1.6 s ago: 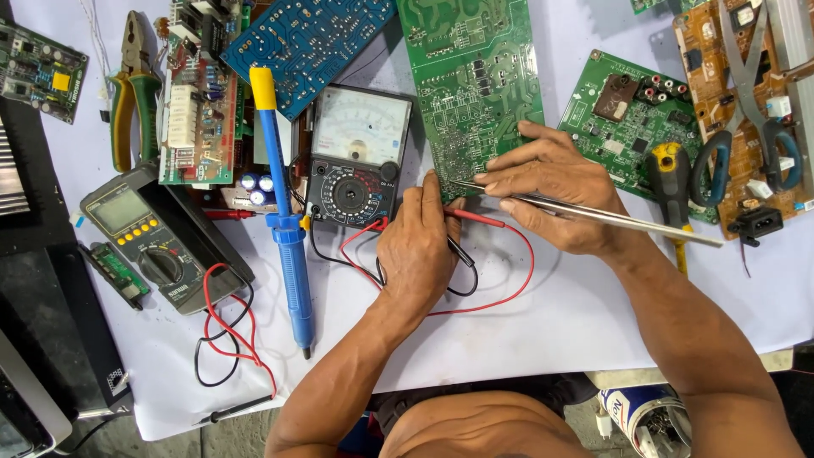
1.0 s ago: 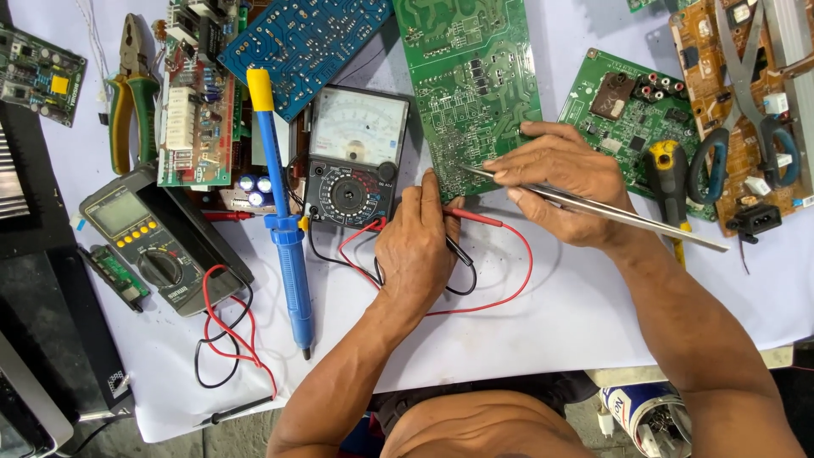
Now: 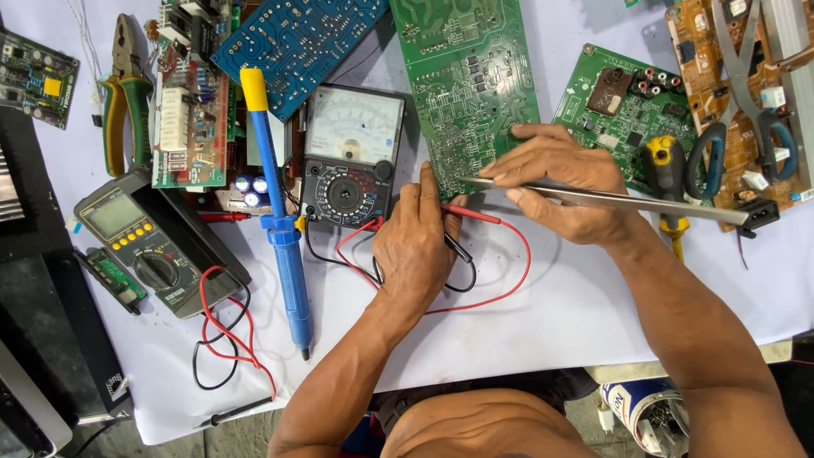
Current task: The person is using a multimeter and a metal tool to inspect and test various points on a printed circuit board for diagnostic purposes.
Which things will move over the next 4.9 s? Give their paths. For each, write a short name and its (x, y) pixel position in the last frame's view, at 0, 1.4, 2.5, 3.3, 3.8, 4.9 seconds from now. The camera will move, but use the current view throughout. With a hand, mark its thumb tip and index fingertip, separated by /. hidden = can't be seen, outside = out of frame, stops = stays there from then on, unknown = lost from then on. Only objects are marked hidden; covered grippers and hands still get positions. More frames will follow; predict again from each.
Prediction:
long metal tweezers: (608, 200) (577, 159) stops
red multimeter probe: (471, 212) (506, 273) (487, 211) (499, 206) (501, 202) (504, 187)
black multimeter probe: (455, 246) (475, 295) (425, 216) (424, 220) (424, 219) (425, 212)
left hand: (461, 195)/(426, 163) (468, 277)/(471, 210) (449, 186)/(439, 176) (450, 192)/(439, 180) (451, 190)/(441, 177) (448, 179)/(438, 167)
right hand: (505, 192)/(499, 185) (480, 279)/(469, 267) (477, 186)/(462, 182) (466, 188)/(467, 176) (470, 186)/(474, 168) (469, 174)/(468, 163)

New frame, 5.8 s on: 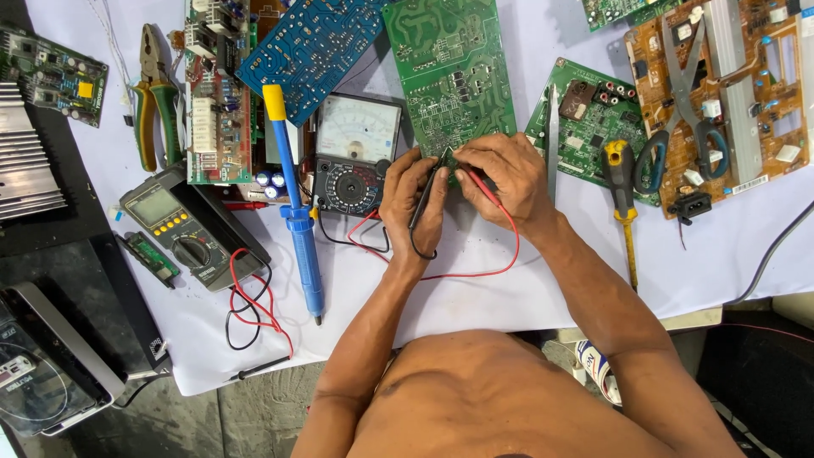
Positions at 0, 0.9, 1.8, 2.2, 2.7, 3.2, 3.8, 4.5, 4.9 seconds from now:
red multimeter probe: (481, 184) (479, 178) (472, 181) (474, 181) (467, 182) (464, 180) (456, 176) (457, 185) (458, 186)
left hand: (443, 171)/(434, 161) (440, 168)/(431, 155) (435, 170)/(426, 161) (435, 173)/(426, 164) (430, 175)/(422, 166) (428, 173)/(418, 164) (426, 172)/(413, 163) (422, 173)/(412, 164) (422, 176)/(414, 171)
right hand: (456, 169)/(454, 156) (452, 163)/(449, 151) (448, 166)/(444, 155) (448, 168)/(444, 160) (443, 170)/(440, 161) (439, 168)/(435, 159) (429, 166)/(428, 152) (428, 170)/(425, 162) (430, 173)/(428, 165)

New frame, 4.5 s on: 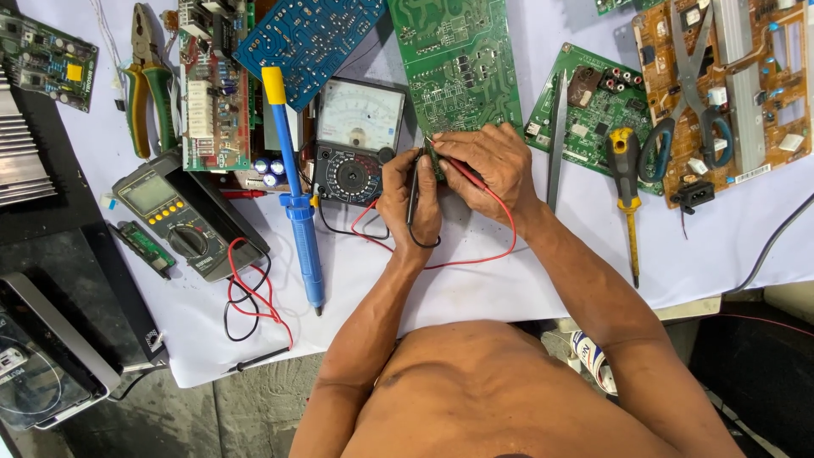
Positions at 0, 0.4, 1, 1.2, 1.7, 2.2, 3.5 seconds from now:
long metal tweezers: (557, 141) (557, 141) (557, 141) (557, 141) (557, 141) (557, 141) (499, 170)
red multimeter probe: (463, 172) (464, 173) (467, 178) (467, 178) (469, 186) (479, 190) (434, 198)
black multimeter probe: (413, 192) (414, 195) (415, 199) (415, 200) (413, 208) (414, 219) (430, 234)
large green circuit board: (455, 61) (455, 61) (455, 61) (455, 61) (453, 69) (455, 73) (457, 80)
left hand: (426, 160)/(416, 152) (425, 164)/(417, 159) (425, 165)/(419, 160) (427, 167)/(420, 162) (425, 176)/(420, 173) (432, 186)/(428, 186) (430, 185)/(413, 151)
right hand: (434, 156)/(430, 148) (436, 159)/(434, 151) (439, 165)/(437, 159) (439, 166)/(437, 158) (443, 176)/(440, 173) (450, 181)/(450, 179) (514, 205)/(514, 178)

